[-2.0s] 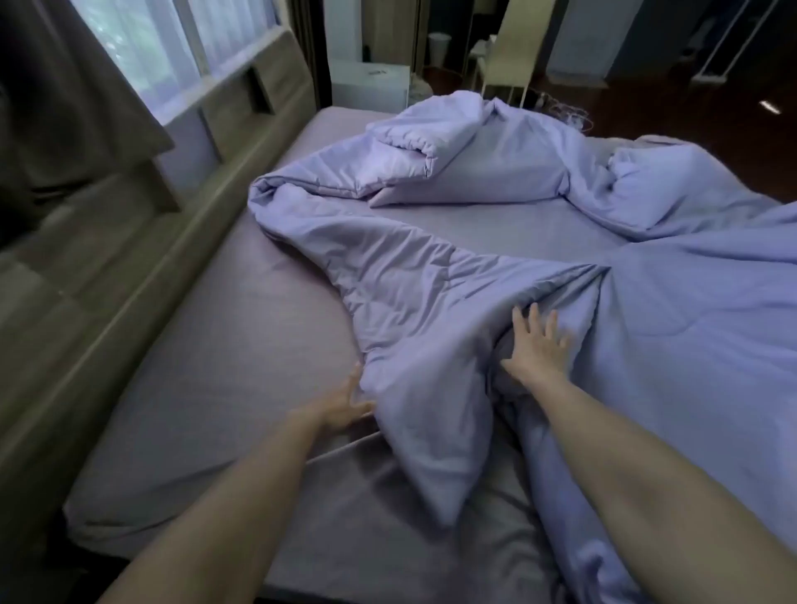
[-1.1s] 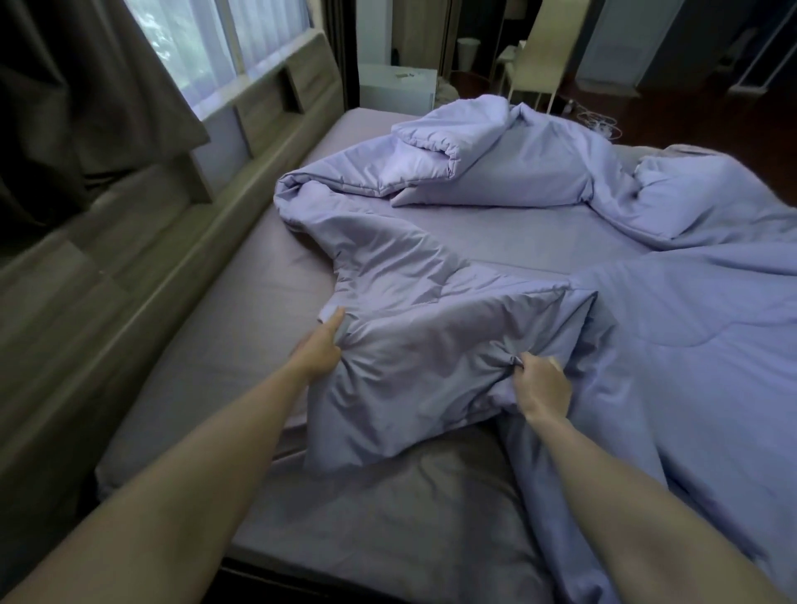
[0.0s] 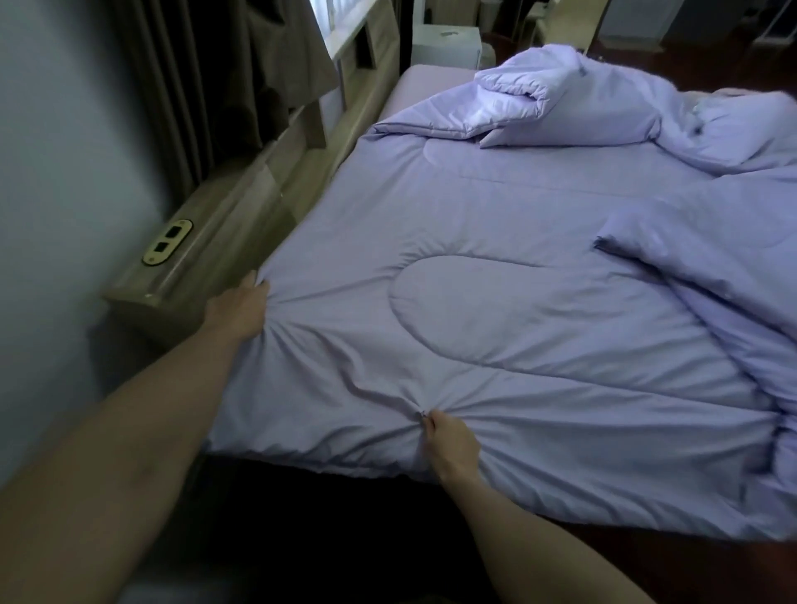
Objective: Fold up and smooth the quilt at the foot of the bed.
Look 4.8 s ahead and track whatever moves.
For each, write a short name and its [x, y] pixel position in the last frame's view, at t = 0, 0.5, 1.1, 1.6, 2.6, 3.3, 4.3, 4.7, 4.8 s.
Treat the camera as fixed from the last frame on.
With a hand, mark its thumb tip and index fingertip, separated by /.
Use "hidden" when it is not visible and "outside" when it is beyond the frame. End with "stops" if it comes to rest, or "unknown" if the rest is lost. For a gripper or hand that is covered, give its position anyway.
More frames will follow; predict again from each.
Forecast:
lavender quilt: [560, 237] [566, 219] [566, 219] [566, 219] [566, 219] outside outside outside outside
left hand: [262, 299]/[264, 275] [318, 353]/[306, 322] [501, 330]/[489, 298] [777, 381]/[757, 341] outside outside outside outside outside
right hand: [427, 413]/[432, 425] [425, 378]/[443, 359] [591, 341]/[615, 317] outside outside outside outside outside outside

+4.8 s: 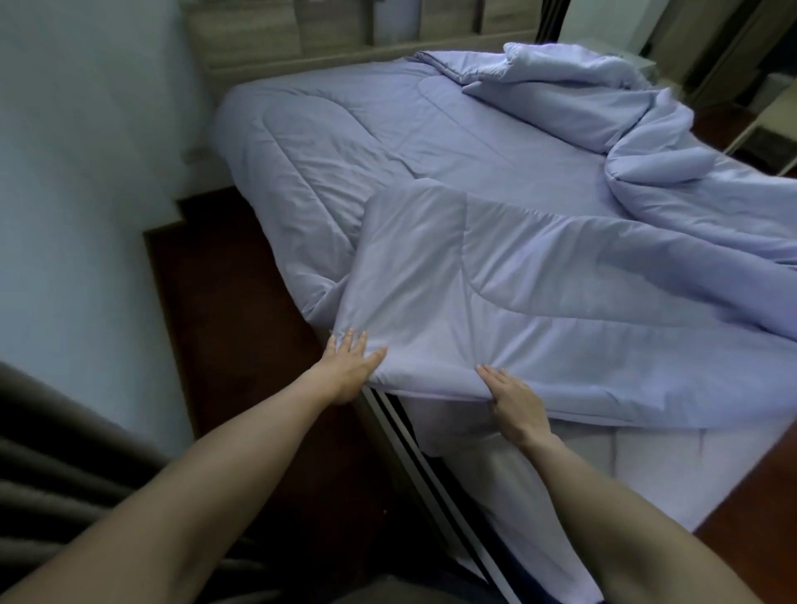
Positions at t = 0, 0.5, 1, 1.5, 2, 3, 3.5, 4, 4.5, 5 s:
lavender quilt: [504, 199] [538, 265] [632, 342] [778, 449] outside outside [503, 251] stops
left hand: [340, 368]/[385, 340] [331, 519]/[389, 464] outside/[440, 587] outside outside outside outside outside outside outside
right hand: [498, 394]/[479, 363] [531, 505]/[506, 463] outside/[566, 559] outside outside outside outside outside outside outside

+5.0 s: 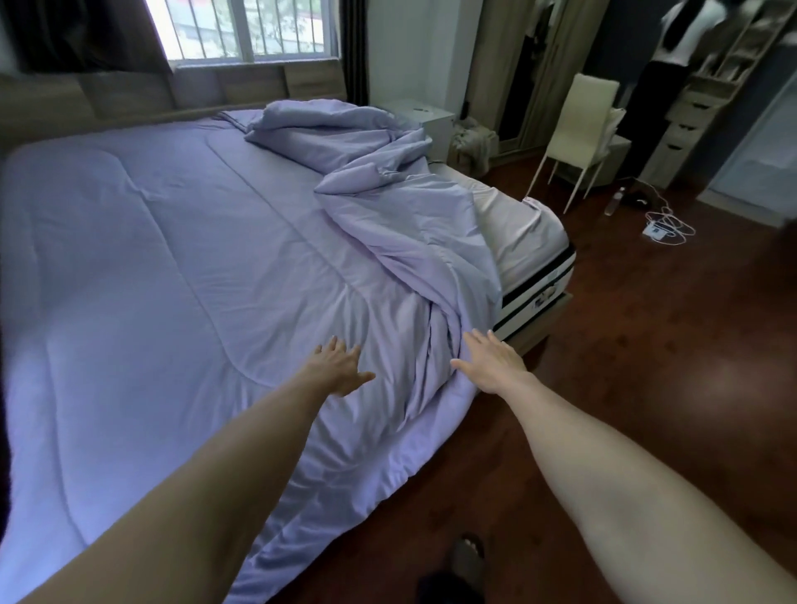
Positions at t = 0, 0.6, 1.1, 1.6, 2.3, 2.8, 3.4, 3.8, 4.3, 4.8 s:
lavender quilt: [230, 262] [230, 262] [230, 262] [230, 262] [230, 262] [394, 197] [409, 180] [450, 177] [515, 176] [575, 181]
left hand: [372, 370]/[354, 339] [484, 282]/[462, 264] [496, 248]/[475, 240] [487, 226]/[465, 222] [479, 227]/[449, 226] [472, 241]/[450, 235] [501, 234]/[484, 228] [538, 239]/[520, 231] [588, 243]/[568, 236] [640, 262]/[619, 258]
right hand: [452, 357]/[466, 329] [536, 273]/[540, 253] [531, 234]/[531, 219] [509, 210]/[503, 197] [470, 196]/[450, 186] [464, 196]/[446, 197] [511, 186]/[493, 186] [548, 193]/[530, 193] [589, 202]/[571, 204] [647, 222]/[633, 226]

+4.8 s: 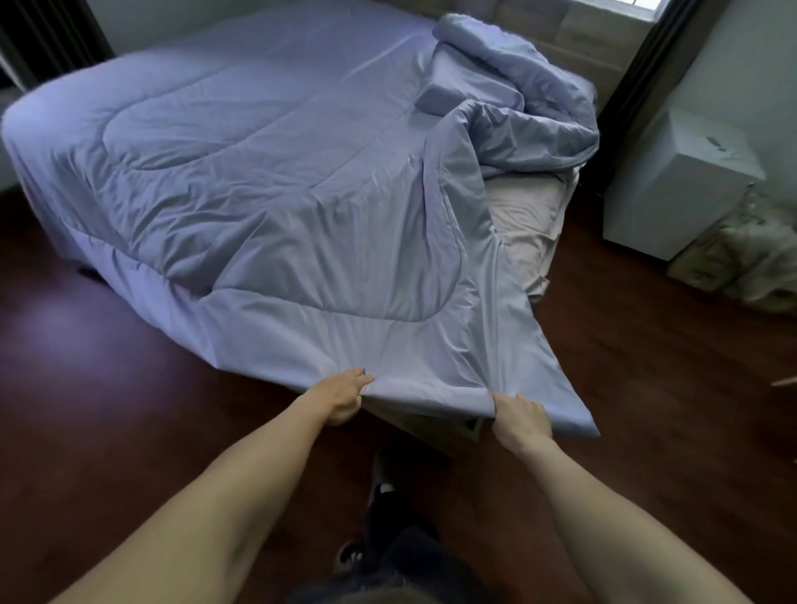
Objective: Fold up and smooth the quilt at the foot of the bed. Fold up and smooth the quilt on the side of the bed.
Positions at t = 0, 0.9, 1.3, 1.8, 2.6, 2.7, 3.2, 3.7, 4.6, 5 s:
lavender quilt: [305, 156] [341, 244] [346, 173] stops
left hand: [351, 391]/[370, 370] [290, 532]/[308, 501] [351, 506]/[352, 462] [459, 421]/[453, 382] [661, 331]/[643, 298] [663, 316]/[644, 286] [664, 216]/[646, 196] [647, 172]/[629, 156] [616, 106]/[597, 98] [589, 77]/[571, 69]
right hand: [504, 411]/[493, 397] outside/[445, 574] [451, 551]/[473, 505] [544, 437]/[565, 404] [725, 345]/[736, 314] [724, 333]/[734, 303] [716, 227]/[724, 206] [694, 179]/[696, 161] [644, 107]/[637, 88] [605, 81]/[597, 64]

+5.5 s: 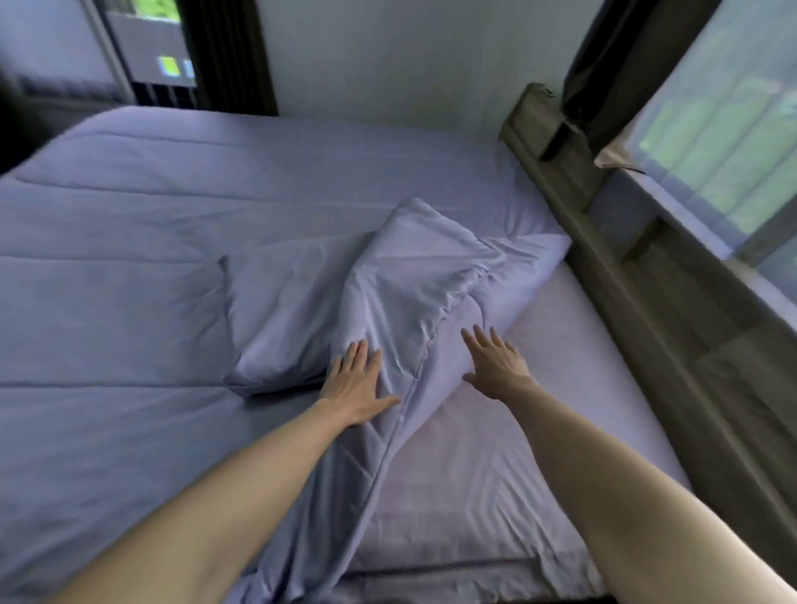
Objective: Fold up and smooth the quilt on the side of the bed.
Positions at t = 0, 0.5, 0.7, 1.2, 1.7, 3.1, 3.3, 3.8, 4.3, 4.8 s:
lavender quilt: [199, 286] [199, 286] [199, 286] [246, 248] [233, 295] [423, 471] [363, 373] stops
left hand: [401, 395]/[375, 345] [424, 400]/[373, 351] [418, 409]/[374, 357] [399, 396]/[379, 357] [449, 427]/[443, 394] outside outside/[605, 589] [543, 516]/[537, 466] [573, 465]/[571, 432] [605, 471]/[603, 442]
right hand: [464, 368]/[467, 321] [462, 313]/[445, 269] [454, 302]/[436, 268] [478, 287]/[452, 278] [591, 349]/[567, 340] outside outside [622, 541]/[649, 508] [589, 459]/[602, 437] [677, 482]/[697, 492]

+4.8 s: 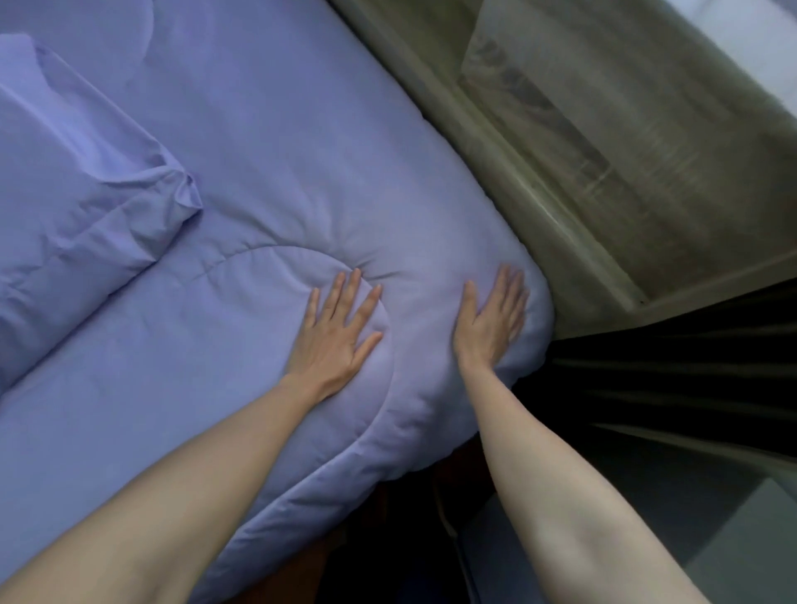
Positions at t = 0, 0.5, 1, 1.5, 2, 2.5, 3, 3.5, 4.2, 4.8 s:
lavender quilt: [237, 274] [249, 285] [253, 279] [266, 277] [266, 277] [266, 277] [285, 288] [266, 359] [202, 335] [202, 335]
left hand: [375, 331]/[371, 287] [375, 330]/[370, 286] [388, 332]/[383, 281] [380, 325]/[376, 277] [381, 328]/[377, 282] [378, 325]/[376, 282] [379, 326]/[376, 282] [372, 390]/[382, 333] [304, 384]/[301, 330] [247, 428]/[220, 375]
right hand: [473, 285]/[507, 275] [508, 321]/[504, 347] [590, 350]/[567, 356] [527, 329]/[552, 329] [477, 337]/[505, 335] [493, 416]/[489, 418] [470, 419]/[455, 419] [587, 520]/[587, 509] [383, 374]/[426, 351] [336, 396]/[394, 379]

